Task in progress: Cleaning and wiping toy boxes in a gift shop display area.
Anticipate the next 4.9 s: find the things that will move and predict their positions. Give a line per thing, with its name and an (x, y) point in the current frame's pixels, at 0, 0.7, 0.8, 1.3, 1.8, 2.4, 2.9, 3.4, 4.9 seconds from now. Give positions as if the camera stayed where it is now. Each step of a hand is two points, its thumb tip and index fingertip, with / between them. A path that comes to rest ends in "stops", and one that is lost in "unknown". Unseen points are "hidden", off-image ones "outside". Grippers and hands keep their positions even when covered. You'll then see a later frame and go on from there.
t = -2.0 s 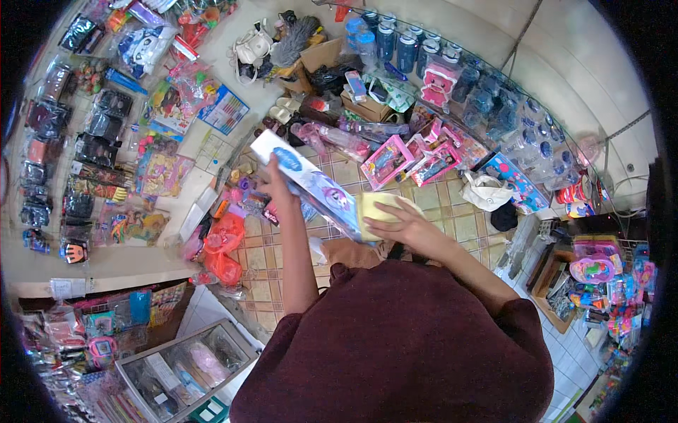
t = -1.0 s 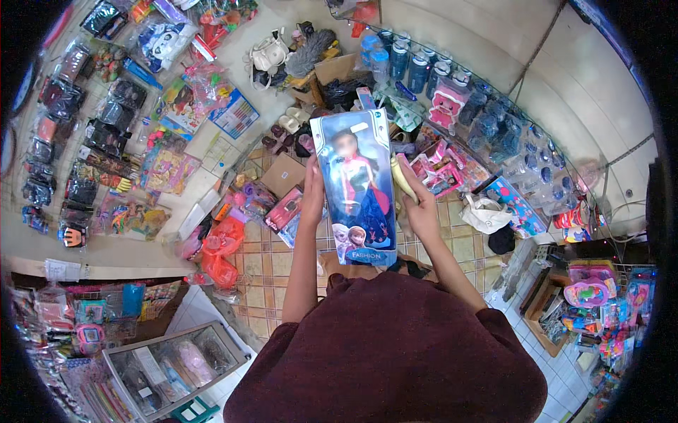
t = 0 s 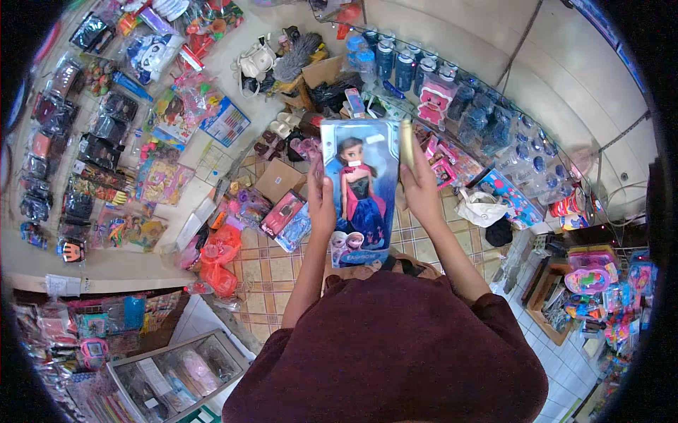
boxed doll with pink cape and dark blue skirt: (360, 191) (293, 172) (289, 171) (287, 180) (312, 170) (285, 182) (365, 192) (370, 193) (392, 181)
yellow cleaning cloth: (407, 145) (360, 189) (357, 197) (427, 200) (407, 207) (414, 223) (428, 143) hidden (281, 176)
left hand: (323, 176)/(315, 158) (248, 194)/(258, 178) (243, 196)/(253, 182) (243, 203)/(252, 182) (274, 189)/(277, 173) (254, 207)/(252, 201) (322, 181)/(337, 184) (334, 180)/(347, 175) (283, 186)/(283, 180)
right hand: (407, 170)/(414, 137) (373, 213)/(342, 196) (358, 235)/(329, 226) (433, 204)/(432, 176) (409, 203)/(410, 176) (428, 220)/(415, 196) (425, 154)/(428, 139) (402, 178)/(393, 156) (402, 169)/(414, 166)

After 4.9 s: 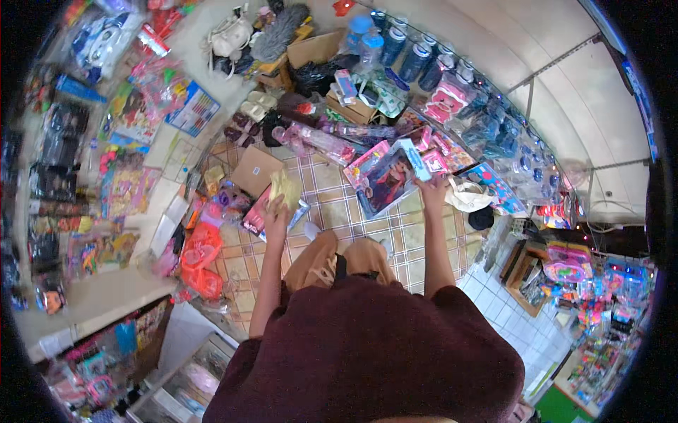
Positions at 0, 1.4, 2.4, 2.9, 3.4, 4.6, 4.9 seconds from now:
boxed doll with pink cape and dark blue skirt: (390, 178) (362, 183) (357, 174) stops
yellow cleaning cloth: (283, 192) (315, 196) (343, 166) (333, 185) (292, 219) (302, 213) (309, 216)
boxed doll in light blue dress: (295, 215) (295, 215) (295, 215) (295, 215) (295, 215) (295, 215) (282, 226)
left hand: (287, 205)/(285, 196) (319, 209)/(317, 199) (326, 184)/(318, 183) (307, 199)/(300, 191) (263, 219)/(266, 216) (267, 251)/(267, 253) (272, 241)/(270, 246)
right hand: (415, 180)/(426, 175) (386, 184)/(391, 177) (369, 153)/(346, 158) (377, 151)/(341, 167) (302, 204)/(296, 206) (306, 209)/(308, 209) (313, 212)/(315, 214)

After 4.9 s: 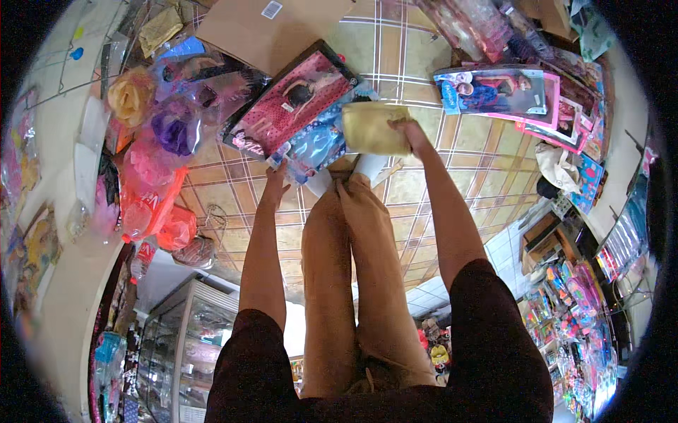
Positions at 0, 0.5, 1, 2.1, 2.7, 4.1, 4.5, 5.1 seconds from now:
yellow cleaning cloth: (376, 128) (424, 208) hidden hidden hidden hidden outside hidden
boxed doll in light blue dress: (318, 142) (314, 231) hidden hidden hidden hidden hidden hidden
left hand: (287, 164)/(279, 164) (252, 257)/(243, 246) outside unknown
right hand: (389, 123)/(387, 124) (452, 207)/(439, 197) unknown

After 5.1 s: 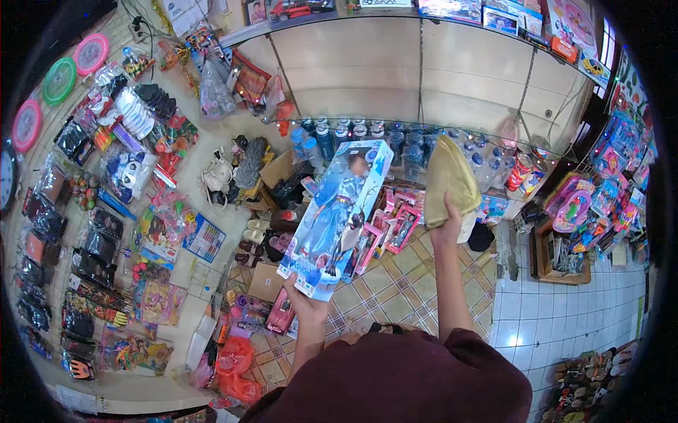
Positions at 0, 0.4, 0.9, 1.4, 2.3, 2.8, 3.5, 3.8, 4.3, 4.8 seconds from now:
yellow cleaning cloth: (450, 182) (406, 168) (369, 212) (374, 238) (434, 166) (339, 156) (323, 345) (416, 181) (365, 176) (336, 255)
boxed doll in light blue dress: (338, 218) (352, 218) (328, 196) (316, 193) (333, 219) (336, 239) (292, 216) (310, 222) (353, 255) (332, 220)
left hand: (293, 274)/(303, 255) (328, 282)/(332, 265) (319, 260)/(315, 248) (330, 255)/(303, 250) (343, 292)/(314, 274) (353, 304)/(335, 290) (316, 261)/(287, 243) (330, 290)/(300, 270) (364, 319)/(349, 298) (350, 297)/(327, 272)
right hand: (447, 196)/(448, 186) (393, 202)/(389, 193) (366, 256)/(361, 257) (365, 275)/(358, 274) (430, 179)/(430, 156) (341, 192)/(336, 153) (346, 334)/(331, 322) (432, 187)/(416, 179) (359, 204)/(360, 176) (349, 290)/(336, 254)

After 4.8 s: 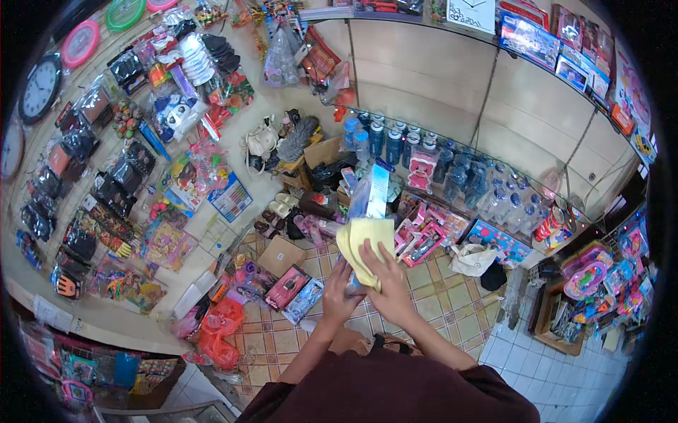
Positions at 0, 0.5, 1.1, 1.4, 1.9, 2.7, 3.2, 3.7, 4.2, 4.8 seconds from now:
yellow cleaning cloth: (366, 249) (446, 262) (506, 257) (480, 167) (424, 155) (344, 179) (364, 188) (365, 202) (366, 205) (364, 218)
boxed doll in light blue dress: (369, 215) (343, 222) (361, 228) (395, 235) (370, 216) (376, 177) (399, 186) (404, 191) (408, 197) (397, 195)
left hand: (363, 294)/(350, 263) (342, 262)/(322, 251) (308, 264)/(321, 252) (327, 262)/(345, 251) (317, 233)/(336, 227) (331, 204)/(333, 199) (352, 204)/(357, 199) unknown
right hand: (367, 287)/(366, 247) (479, 257)/(456, 248) (522, 268)/(512, 258) (476, 187)/(483, 166) (412, 180)/(420, 147) (358, 212)/(338, 183) (384, 217)/(360, 194) (391, 234)/(363, 212) (389, 234)/(366, 220) (378, 232)/(373, 223)

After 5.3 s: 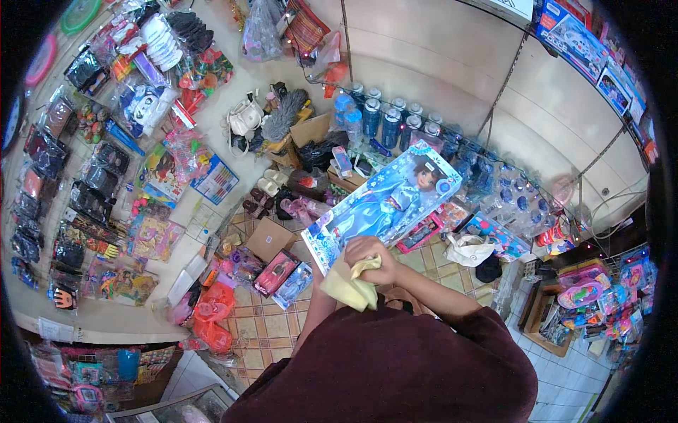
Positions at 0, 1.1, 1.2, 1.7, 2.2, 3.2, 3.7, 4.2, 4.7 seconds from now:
yellow cleaning cloth: (351, 282) (439, 169) (441, 172) (457, 182) (424, 159) (333, 218) (345, 235) (377, 267) (467, 174)
boxed doll in light blue dress: (381, 208) (377, 224) (377, 225) (365, 222) (367, 225) (369, 191) (371, 192) (369, 196) (359, 197)
left hand: (303, 249)/(334, 235) (326, 250)/(332, 232) (326, 251)/(333, 233) (306, 251)/(315, 236) (311, 251)/(325, 233) (295, 236)/(309, 220) (291, 240)/(317, 222) (291, 233)/(315, 214) (281, 240)/(299, 217)
right hand: (358, 280)/(355, 272) (431, 189)/(452, 160) (433, 198)/(449, 166) (463, 195)/(459, 185) (425, 181)/(418, 172) (340, 255)/(328, 242) (361, 267)/(350, 261) (402, 271)/(392, 268) (506, 184)/(483, 171)

